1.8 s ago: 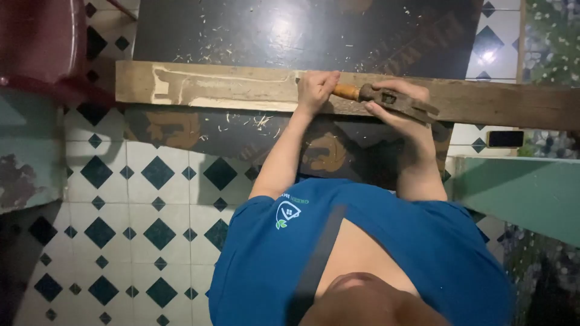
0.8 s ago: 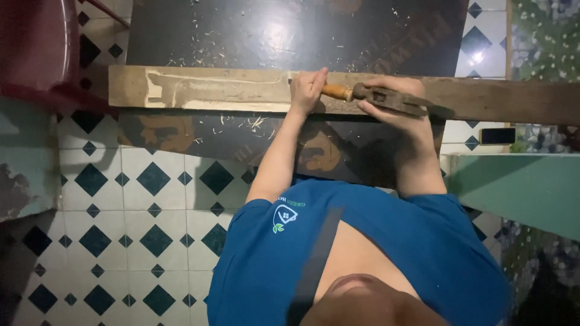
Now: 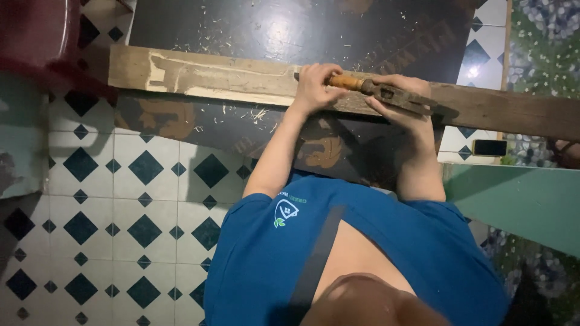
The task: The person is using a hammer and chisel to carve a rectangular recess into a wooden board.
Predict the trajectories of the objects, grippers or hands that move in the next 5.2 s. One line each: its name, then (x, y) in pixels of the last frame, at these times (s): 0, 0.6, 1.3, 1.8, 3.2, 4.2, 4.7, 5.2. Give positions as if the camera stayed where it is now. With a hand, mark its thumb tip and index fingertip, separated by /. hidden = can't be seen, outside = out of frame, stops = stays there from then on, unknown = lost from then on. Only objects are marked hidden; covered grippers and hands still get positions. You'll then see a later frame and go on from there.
left hand: (351, 92)/(341, 74) (345, 75)/(335, 81) (342, 74)/(330, 81) (350, 78)/(332, 86) (343, 73)/(335, 81) (356, 81)/(338, 91) (347, 75)/(341, 83) (347, 73)/(337, 84)
right hand: (368, 92)/(371, 75) (372, 93)/(381, 72) (372, 99)/(379, 82) (364, 103)/(370, 84) (367, 102)/(375, 86) (380, 102)/(387, 84) (364, 107)/(370, 89) (366, 100)/(374, 82)

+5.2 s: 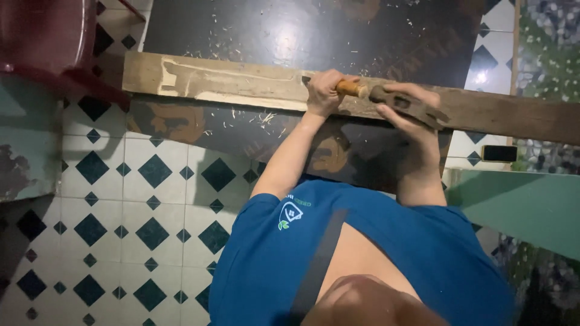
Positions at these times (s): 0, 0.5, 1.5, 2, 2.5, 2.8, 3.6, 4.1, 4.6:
left hand: (354, 77)/(344, 88) (358, 81)/(341, 91) (358, 83)/(337, 93) (361, 78)/(342, 87) (351, 78)/(340, 86) (357, 77)/(343, 87) (349, 70)/(341, 76) (356, 64)/(341, 74) (355, 70)/(344, 75)
right hand: (374, 103)/(381, 85) (372, 106)/(379, 87) (373, 106)/(380, 88) (371, 111)/(380, 93) (369, 96)/(377, 78) (374, 89)/(377, 74) (380, 74)/(386, 62) (393, 69)/(398, 56) (390, 75)/(398, 56)

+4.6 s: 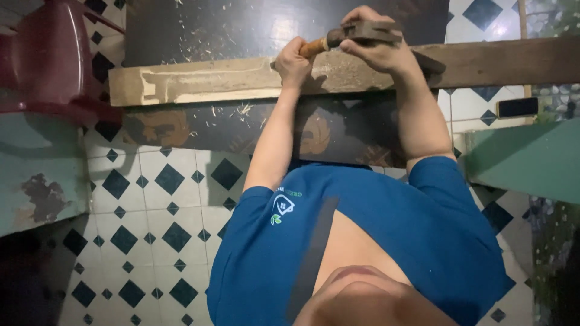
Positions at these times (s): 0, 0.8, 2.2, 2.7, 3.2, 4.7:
left hand: (316, 46)/(306, 54) (316, 47)/(306, 56) (319, 47)/(308, 55) (313, 42)/(302, 48) (310, 41)/(298, 51) (306, 44)/(291, 52)
right hand: (340, 44)/(346, 23) (344, 38)/(350, 23) (351, 32)/(357, 39) (330, 37)/(346, 21) (340, 31)/(354, 21) (325, 37)/(336, 23)

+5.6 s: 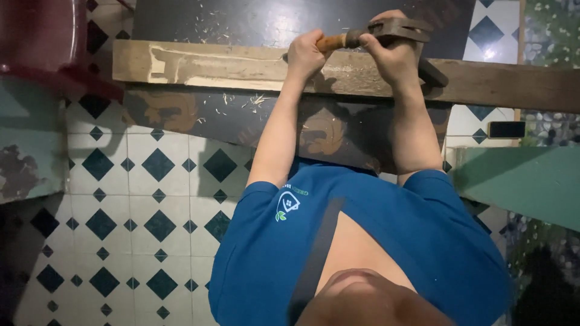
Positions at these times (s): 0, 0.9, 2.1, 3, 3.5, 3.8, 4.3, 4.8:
right hand: (363, 34)/(374, 24) (360, 40)/(371, 29) (370, 36)/(382, 27) (372, 39)/(382, 28) (364, 46)/(373, 32) (368, 45)/(378, 32) (361, 49)/(369, 37) (375, 51)/(384, 34)

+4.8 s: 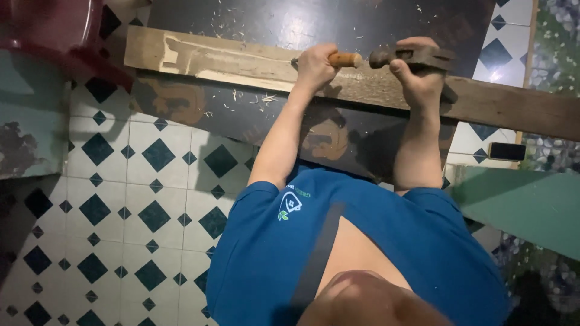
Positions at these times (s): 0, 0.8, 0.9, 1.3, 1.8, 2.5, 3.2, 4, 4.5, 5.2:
left hand: (341, 56)/(333, 65) (341, 57)/(335, 63) (336, 58)/(335, 63) (343, 57)/(334, 62) (344, 54)/(327, 60) (340, 56)/(321, 59) (345, 52)/(332, 62) (343, 41)/(330, 53) stops
right hand: (394, 62)/(403, 45) (380, 55)/(389, 43) (359, 66)/(367, 53) (372, 54)/(382, 43) (394, 61)/(399, 46) (363, 54)/(373, 41) (368, 55)/(378, 41) (365, 51)/(374, 40) (371, 53)/(379, 37) (364, 48)/(374, 37)

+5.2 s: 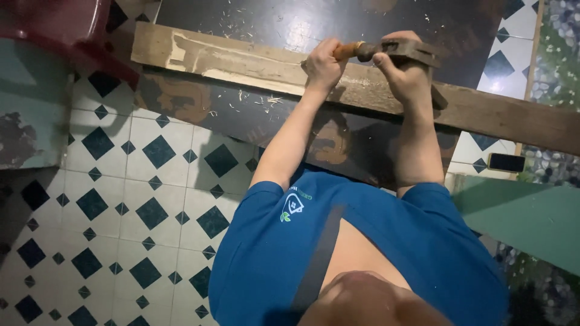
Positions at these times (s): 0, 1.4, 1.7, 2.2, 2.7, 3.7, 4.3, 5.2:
right hand: (376, 53)/(386, 43) (380, 41)/(389, 42) (374, 48)/(394, 32) (397, 46)/(408, 33) (375, 46)/(394, 36) (388, 42)/(399, 31) (400, 39)/(408, 27) (374, 39)/(390, 28)

